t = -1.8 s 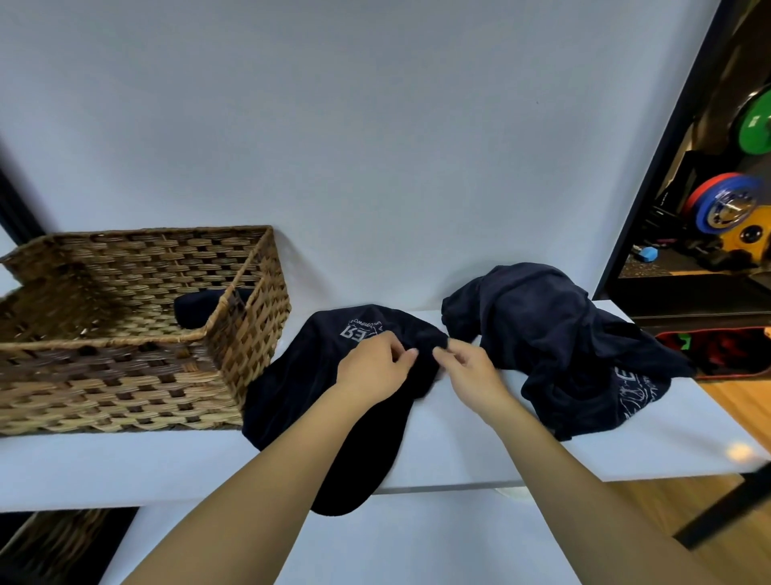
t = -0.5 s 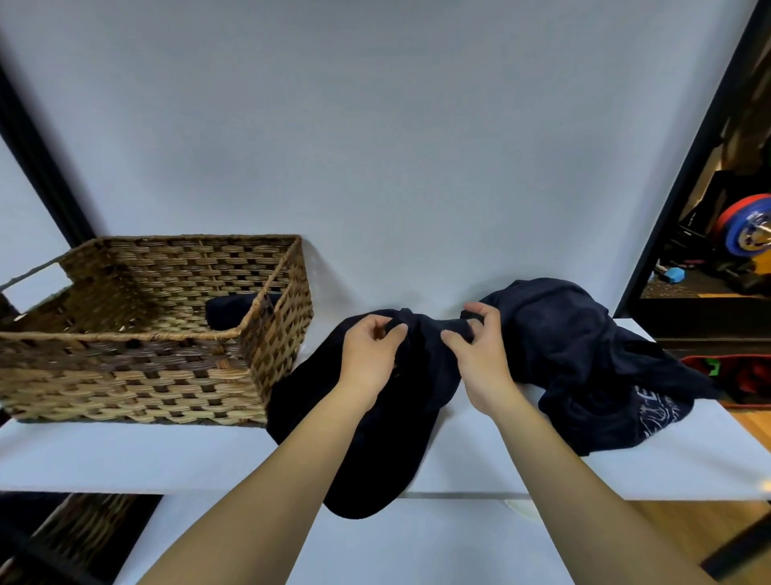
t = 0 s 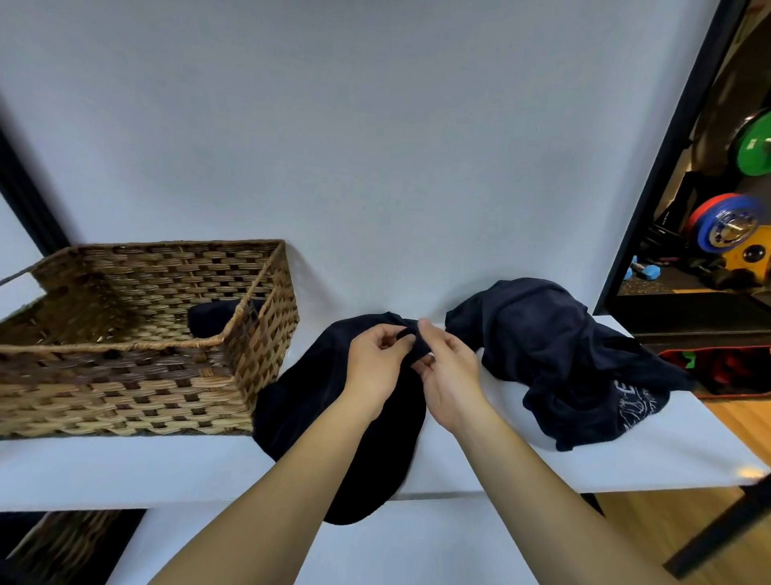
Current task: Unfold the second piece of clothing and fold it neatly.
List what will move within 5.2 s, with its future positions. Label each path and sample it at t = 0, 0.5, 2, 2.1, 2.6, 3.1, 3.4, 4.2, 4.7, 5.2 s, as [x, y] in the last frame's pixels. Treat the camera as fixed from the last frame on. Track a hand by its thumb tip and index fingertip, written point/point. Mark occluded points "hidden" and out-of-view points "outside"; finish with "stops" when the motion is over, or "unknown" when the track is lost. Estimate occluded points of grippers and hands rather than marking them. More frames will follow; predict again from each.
navy towel with white logo: [367, 422] [367, 424] [356, 408] [355, 387] [365, 318] [364, 306] [361, 307] [393, 262] [397, 240] [405, 276]
left hand: [410, 337]/[413, 335] [404, 322]/[406, 325] [386, 276]/[397, 275] [373, 261]/[384, 260] [280, 177]/[285, 178] [236, 170]/[240, 167] [233, 170]/[237, 167] [231, 128]/[235, 127] [215, 99]/[219, 107] [243, 128]/[249, 129]
right hand: [418, 326]/[414, 333] [416, 328]/[408, 320] [417, 345]/[416, 335] [424, 348]/[422, 341] [498, 327]/[504, 329] [505, 296]/[486, 297] [484, 299]/[495, 319] [542, 175]/[545, 178] [587, 117]/[583, 123] [558, 135]/[547, 134]

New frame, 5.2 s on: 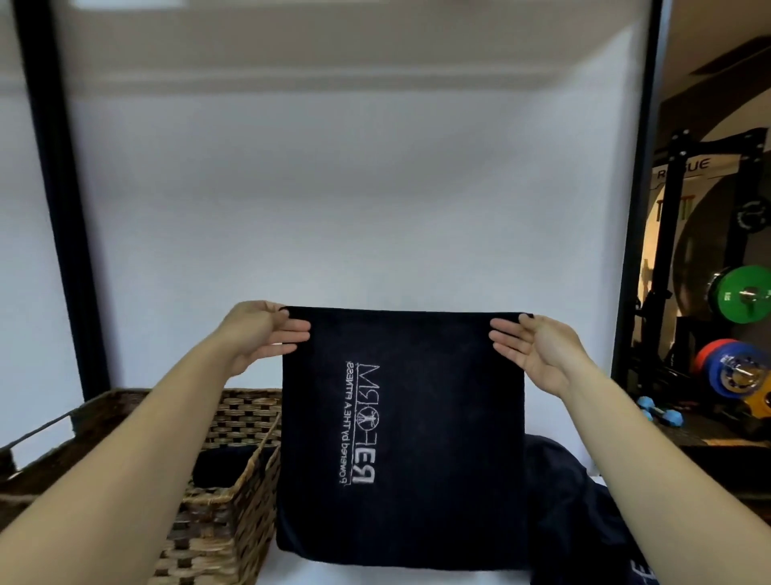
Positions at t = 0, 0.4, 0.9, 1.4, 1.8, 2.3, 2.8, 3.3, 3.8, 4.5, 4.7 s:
navy towel with white logo: [404, 434] [406, 356] [391, 558] [381, 584] [325, 556] [315, 564] [311, 564] [312, 582] outside outside outside
left hand: [283, 311]/[287, 312] [280, 316]/[284, 315] outside outside outside outside outside outside outside [244, 556]/[252, 549] [245, 575]/[254, 570]
right hand: [522, 320]/[514, 318] [533, 321]/[524, 333] outside/[539, 584] outside outside outside outside outside outside outside outside

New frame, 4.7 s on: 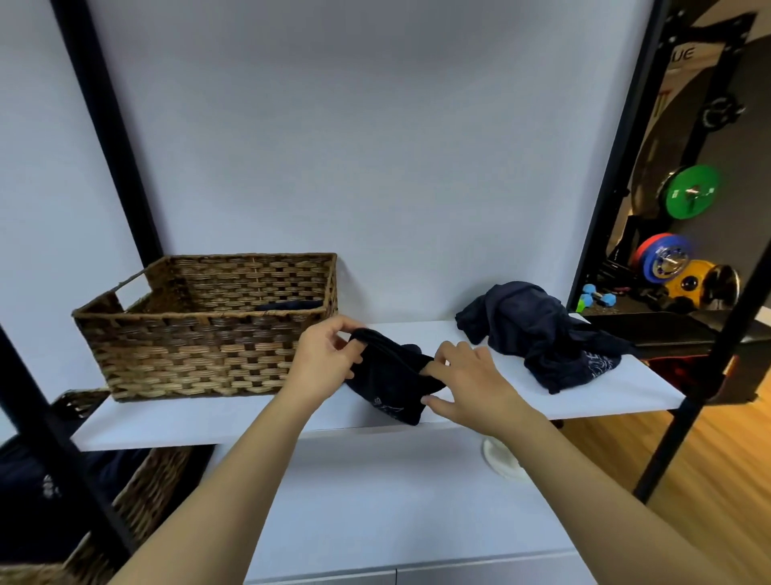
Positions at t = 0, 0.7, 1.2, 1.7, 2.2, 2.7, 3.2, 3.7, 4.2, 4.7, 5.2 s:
navy towel with white logo: [392, 376] [392, 351] [419, 327] [422, 225] [419, 338] [416, 359] stops
left hand: [360, 341]/[367, 336] [344, 303]/[348, 303] [366, 218]/[357, 216] [379, 199]/[388, 199] [381, 396]/[394, 384] [425, 439]/[416, 412] [396, 394]/[397, 395] [408, 396]/[420, 386] [427, 418]/[427, 398] [411, 397]/[410, 395] [394, 388]/[394, 394]
right hand: [426, 396]/[427, 378] [447, 314]/[467, 318] [479, 217]/[494, 229] [470, 198]/[468, 198] [471, 400]/[462, 387] [425, 438]/[424, 402] [454, 394]/[451, 401] [452, 387]/[467, 393] [451, 387]/[466, 393] [443, 406]/[440, 388] [449, 384]/[455, 392]

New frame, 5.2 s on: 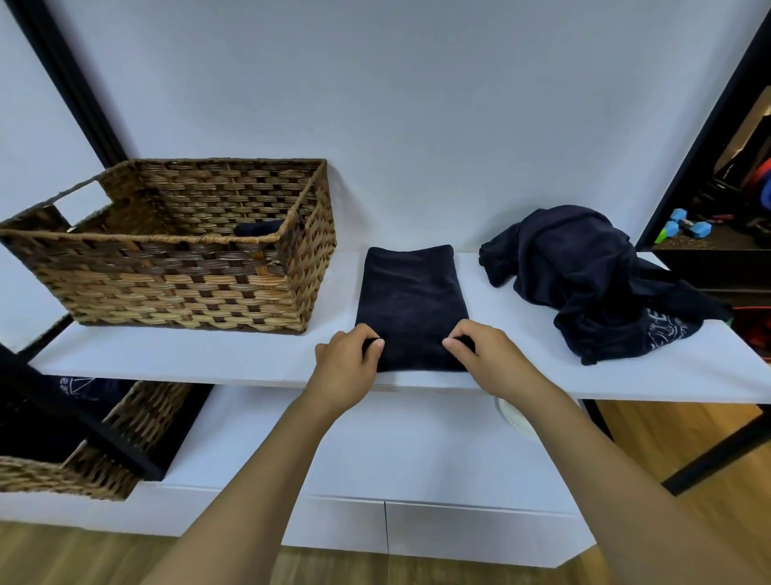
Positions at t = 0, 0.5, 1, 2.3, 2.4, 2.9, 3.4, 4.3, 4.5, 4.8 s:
left hand: [377, 337]/[377, 344] [408, 373]/[417, 357] [391, 362]/[392, 338] [391, 354]/[404, 347] [401, 368]/[410, 357] [413, 348]/[402, 352] [415, 327]/[400, 337] [415, 333]/[398, 334] [401, 336]/[391, 341] [404, 318]/[386, 347]
right hand: [447, 339]/[453, 350] [434, 349]/[433, 335] [444, 371]/[451, 350] [441, 335]/[451, 339] [441, 345]/[450, 347] [436, 348]/[441, 355] [436, 333]/[446, 345] [428, 345]/[440, 340] [423, 336]/[437, 344] [437, 328]/[444, 343]

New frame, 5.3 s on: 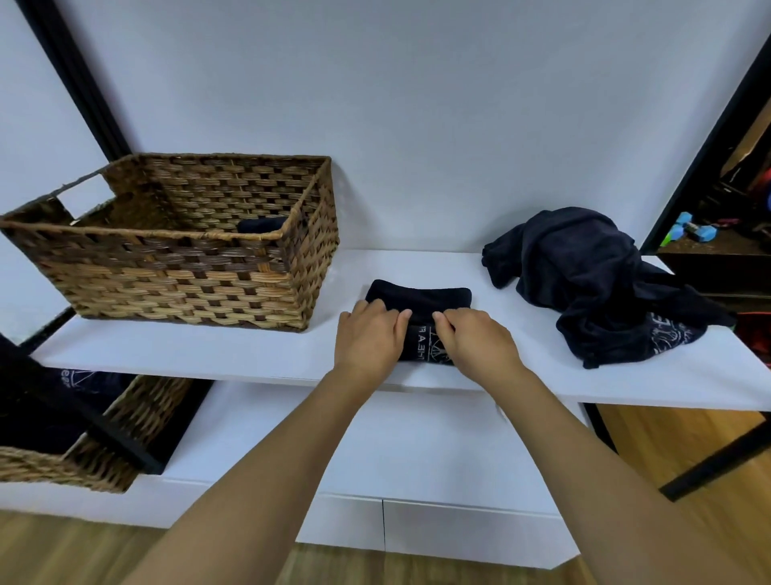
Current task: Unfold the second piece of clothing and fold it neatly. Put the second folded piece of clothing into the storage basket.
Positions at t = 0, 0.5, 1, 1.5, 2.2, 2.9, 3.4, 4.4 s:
navy towel with white logo: [420, 324] [420, 334] [422, 337] [420, 339] [417, 327] [423, 325] [414, 319] [415, 250]
left hand: [400, 310]/[389, 335] [404, 304]/[388, 335] [405, 331]/[396, 337] [403, 302]/[388, 334] [403, 287]/[383, 318] [408, 288]/[391, 313] [423, 332]/[397, 314] [397, 244]/[409, 258]
right hand: [439, 312]/[455, 341] [440, 348]/[450, 340] [440, 323]/[453, 344] [440, 334]/[455, 338] [436, 313]/[446, 320] [443, 295]/[449, 314] [430, 289]/[440, 315] [392, 267]/[392, 261]

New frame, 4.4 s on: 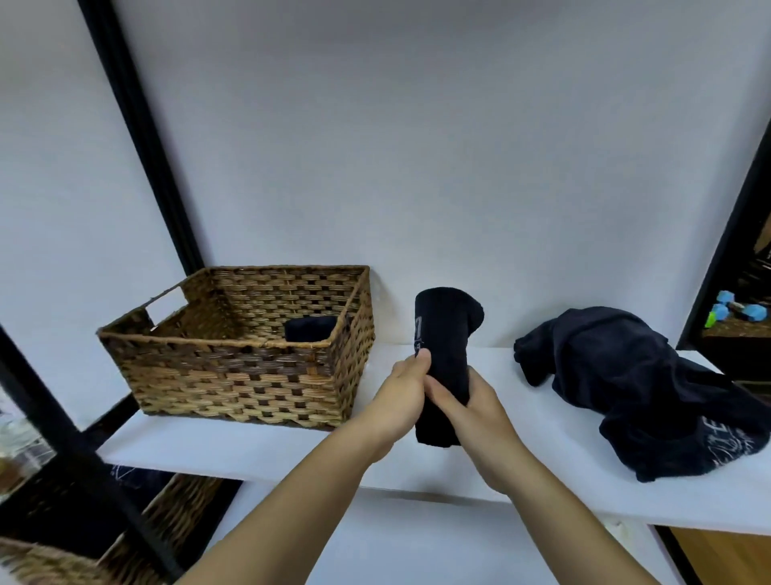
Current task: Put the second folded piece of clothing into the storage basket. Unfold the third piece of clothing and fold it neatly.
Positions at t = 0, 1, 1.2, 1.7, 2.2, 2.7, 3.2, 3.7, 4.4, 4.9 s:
navy towel with white logo: [443, 356] [248, 282] [245, 302] [246, 322] [246, 328] [249, 326] [250, 326] [240, 324] [266, 321] [266, 321]
left hand: [427, 351]/[437, 360] [229, 302]/[231, 276] [224, 313]/[229, 285] [217, 331]/[234, 310] [219, 331]/[244, 306] [224, 324]/[227, 315] [235, 325]/[242, 315] [240, 312]/[242, 304] [334, 251]/[344, 217] [514, 310]/[515, 273]
right hand: [424, 374]/[423, 366] [271, 302]/[279, 277] [265, 317]/[274, 300] [263, 335]/[274, 313] [259, 335]/[274, 314] [263, 334]/[288, 317] [266, 334]/[275, 318] [261, 323]/[266, 303] [354, 255]/[365, 216] [565, 300]/[582, 269]

